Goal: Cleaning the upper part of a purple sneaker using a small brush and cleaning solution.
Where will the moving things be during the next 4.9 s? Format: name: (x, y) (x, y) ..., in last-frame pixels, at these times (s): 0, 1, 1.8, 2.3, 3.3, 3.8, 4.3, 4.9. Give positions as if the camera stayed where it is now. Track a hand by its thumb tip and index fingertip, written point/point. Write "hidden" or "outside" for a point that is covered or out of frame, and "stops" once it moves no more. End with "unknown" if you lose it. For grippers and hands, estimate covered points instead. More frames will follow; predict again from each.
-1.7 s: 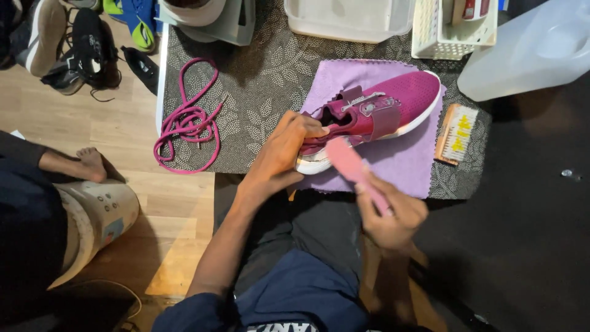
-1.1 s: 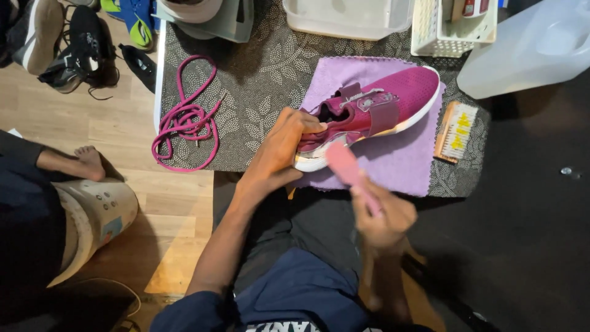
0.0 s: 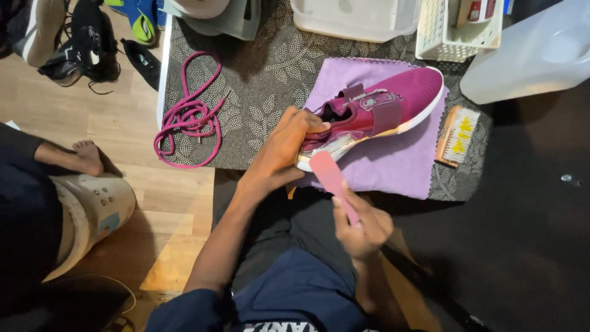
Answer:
purple sneaker with white sole: (371, 113) (371, 112) (370, 112) (370, 111) (361, 103) (357, 99) (355, 97) (352, 97)
small pink brush with handle: (334, 184) (348, 176) (337, 180) (355, 169) (368, 180) (365, 178) (349, 173) (349, 158)
left hand: (307, 183)/(324, 133) (308, 182)/(321, 131) (318, 172)/(320, 127) (322, 173)/(319, 126) (314, 150)/(315, 143) (314, 152)/(311, 141) (318, 150)/(307, 96) (319, 155)/(309, 98)
right hand: (338, 195)/(342, 189) (351, 189)/(356, 181) (342, 189)/(346, 184) (357, 181)/(363, 177) (368, 187)/(374, 174) (365, 187)/(371, 172) (350, 181)/(357, 166) (350, 171)/(357, 158)

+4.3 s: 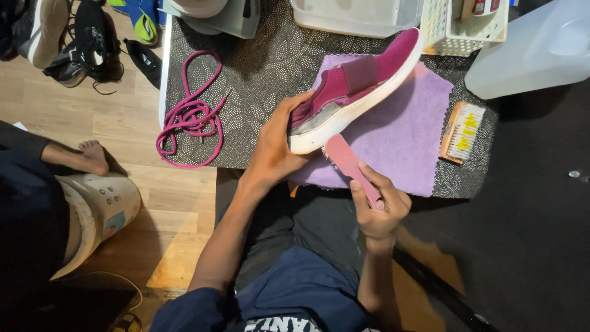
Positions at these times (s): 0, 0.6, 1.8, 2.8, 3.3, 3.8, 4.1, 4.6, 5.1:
purple sneaker with white sole: (357, 92) (354, 92) (346, 84) (350, 81) (349, 83) (354, 84) (351, 83) stops
small pink brush with handle: (352, 170) (352, 154) (381, 120) (334, 145) (343, 139) (321, 165) (318, 164) (357, 143) (334, 158)
left hand: (320, 146)/(309, 92) (321, 151)/(310, 93) (323, 135)/(299, 95) (319, 136)/(301, 97) (321, 139)/(301, 97) (321, 136)/(308, 99) (319, 134)/(306, 100) (317, 143)/(306, 99) (318, 140)/(305, 98)
right hand: (353, 178)/(360, 162) (353, 167)/(360, 155) (385, 130)/(386, 110) (336, 160)/(334, 162) (344, 156)/(344, 146) (329, 180)/(331, 163) (328, 177)/(330, 161) (364, 163)/(369, 141) (337, 170)/(343, 150)

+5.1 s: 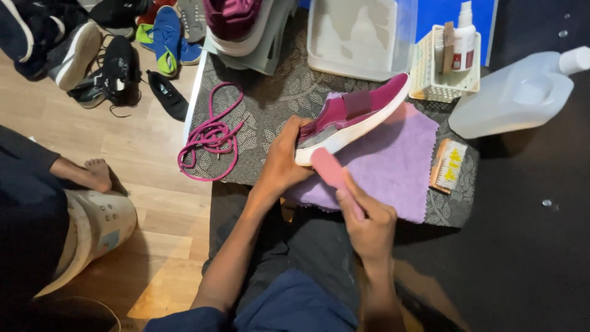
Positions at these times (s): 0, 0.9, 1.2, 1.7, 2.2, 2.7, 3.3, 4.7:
small pink brush with handle: (336, 181) (342, 174) (349, 170) (363, 162) (389, 148) (362, 160) (342, 171) (376, 152)
right hand: (339, 192)/(345, 174) (345, 188)/(348, 169) (351, 187)/(354, 169) (363, 176)/(365, 196) (388, 165)/(391, 166) (364, 173)/(372, 158) (345, 183)/(349, 168) (378, 163)/(377, 148)

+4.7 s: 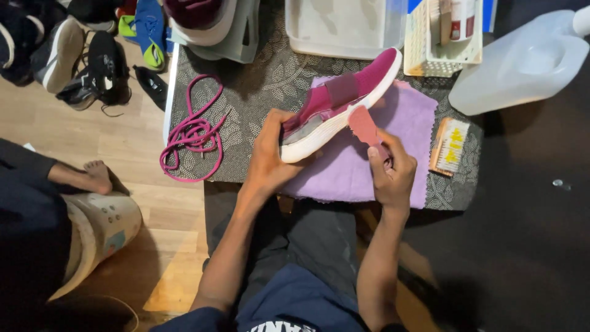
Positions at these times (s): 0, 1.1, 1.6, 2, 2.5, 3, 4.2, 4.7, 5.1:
small pink brush with handle: (371, 136) (338, 156) (359, 142) (340, 155) (357, 146) (343, 159) (341, 157) (359, 145) (338, 158)
right hand: (373, 149)/(372, 133) (344, 169)/(347, 153) (357, 152)/(361, 150) (342, 166)/(346, 154) (360, 162)/(372, 136) (344, 170)/(347, 152) (342, 170)/(346, 157) (362, 160)/(365, 142) (341, 169)/(342, 156)

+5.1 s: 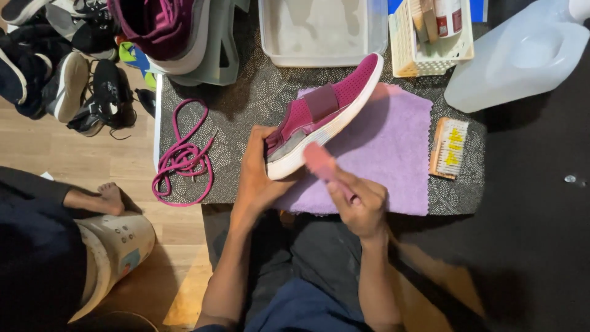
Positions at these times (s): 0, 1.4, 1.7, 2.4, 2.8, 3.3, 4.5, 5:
small pink brush with handle: (328, 172) (327, 173) (329, 174) (331, 172) (345, 159) (333, 171) (330, 176) (345, 163)
right hand: (332, 183)/(332, 169) (330, 188)/(330, 171) (327, 191)/(329, 166) (329, 188)/(330, 163) (349, 174)/(351, 152) (336, 186)/(340, 170) (333, 189)/(335, 173) (350, 181)/(355, 160)

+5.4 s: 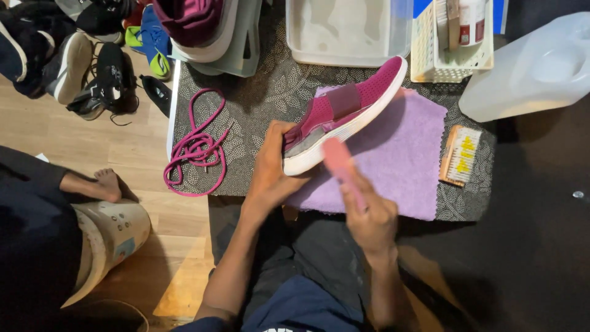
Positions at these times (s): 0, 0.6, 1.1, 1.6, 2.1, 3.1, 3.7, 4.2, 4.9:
purple sneaker with white sole: (344, 115) (343, 117) (340, 117) (341, 118) (340, 118) (339, 118) (340, 117) (340, 118) (323, 143)
small pink brush with handle: (344, 172) (392, 139) (400, 129) (376, 19) (324, 15) (401, 42) (408, 35) (425, 43) (428, 160)
left hand: (315, 169)/(297, 132) (316, 169)/(299, 131) (312, 171)/(298, 130) (322, 168)/(301, 130) (321, 167)/(302, 131) (323, 168)/(302, 130) (324, 167)/(301, 130) (323, 169)/(301, 131) (284, 170)/(282, 137)
right hand: (345, 185)/(350, 172) (400, 157)/(403, 143) (414, 149)/(414, 132) (394, 28)/(390, 21) (358, 23)/(335, 13) (415, 47)/(411, 39) (423, 47)/(422, 36) (439, 65)/(437, 45) (430, 172)/(440, 155)

